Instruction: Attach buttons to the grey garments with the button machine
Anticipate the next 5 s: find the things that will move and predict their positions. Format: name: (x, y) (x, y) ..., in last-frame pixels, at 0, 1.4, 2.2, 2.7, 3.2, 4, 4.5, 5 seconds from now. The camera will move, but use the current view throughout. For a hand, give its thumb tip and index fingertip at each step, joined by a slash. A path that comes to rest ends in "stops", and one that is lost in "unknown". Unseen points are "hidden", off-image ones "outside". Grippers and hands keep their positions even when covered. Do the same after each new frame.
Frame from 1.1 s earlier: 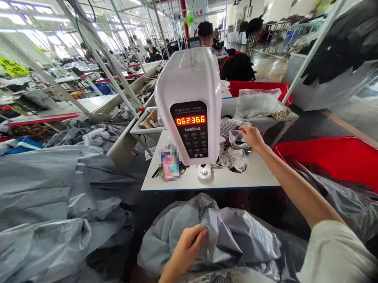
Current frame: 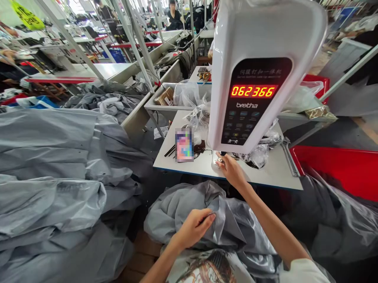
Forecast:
grey garment: (207, 216) (218, 202) (218, 202) (219, 204) (224, 206) (225, 209) stops
left hand: (215, 215)/(203, 224) (214, 159)/(214, 164) (213, 162)/(213, 164) (214, 160)/(217, 159) (216, 161)/(220, 158) (221, 163)/(220, 159) stops
right hand: (217, 162)/(218, 158) (225, 157)/(226, 159) (225, 158)/(226, 161) (225, 158)/(227, 163) (265, 159)/(264, 158) (259, 158)/(256, 159) (257, 159)/(255, 161) (257, 157)/(255, 157)

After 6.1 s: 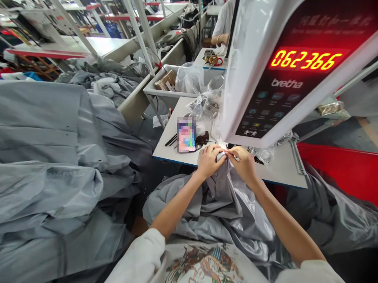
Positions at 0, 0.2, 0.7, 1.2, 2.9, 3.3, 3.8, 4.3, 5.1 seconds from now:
right hand: (229, 153)/(225, 154) (228, 155)/(223, 155) (231, 155)/(228, 151) (232, 153)/(233, 156) unknown

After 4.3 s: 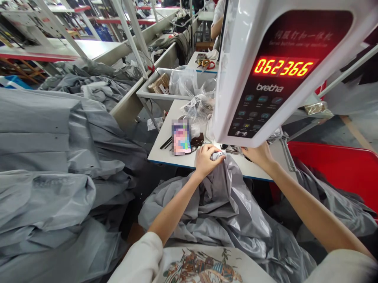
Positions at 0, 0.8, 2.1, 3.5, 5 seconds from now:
left hand: (224, 156)/(220, 153) (224, 156)/(220, 152) (221, 156)/(220, 152) (223, 157)/(220, 152) (213, 157)/(210, 157)
right hand: (242, 146)/(242, 147) (233, 151)/(232, 153) (220, 154)/(221, 155) (228, 154)/(226, 154) (227, 148)/(225, 153)

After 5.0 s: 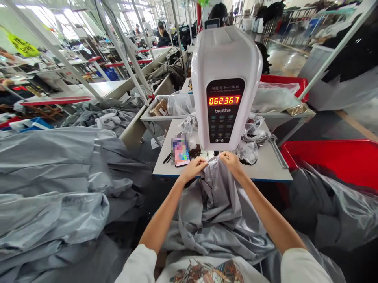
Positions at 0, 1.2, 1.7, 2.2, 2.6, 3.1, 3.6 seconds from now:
grey garment: (214, 211) (221, 216) (222, 221) (225, 220) (222, 217) (216, 217) (213, 220)
left hand: (209, 164)/(207, 165) (212, 188)/(209, 195) (218, 201)/(210, 204) (212, 222)/(208, 230) (205, 213)/(204, 222) (175, 206)/(183, 201) (142, 197)/(147, 187)
right hand: (219, 154)/(219, 160) (232, 188)/(233, 193) (232, 215)/(235, 210) (254, 229)/(259, 246) (248, 223)/(253, 240) (254, 203)/(247, 199) (260, 203)/(262, 201)

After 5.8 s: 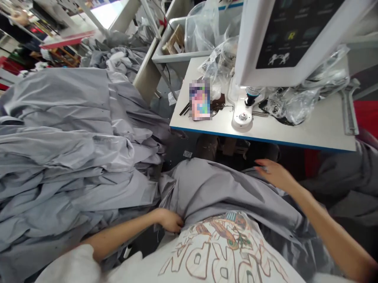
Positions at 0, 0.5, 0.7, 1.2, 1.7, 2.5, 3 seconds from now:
grey garment: (219, 193) (214, 194) (227, 194) (225, 203) (224, 191) (228, 199) (228, 207)
left hand: (179, 229)/(180, 234) (176, 209)/(174, 212) (192, 182)/(193, 162) (187, 224)/(189, 221) (197, 201)/(202, 182) (215, 197)/(215, 193) (196, 190)/(196, 187)
right hand: (257, 168)/(255, 164) (230, 169)/(226, 167) (259, 212)/(248, 211) (265, 235)/(263, 235) (239, 163)/(237, 163) (228, 183)/(225, 180) (254, 227)/(242, 223)

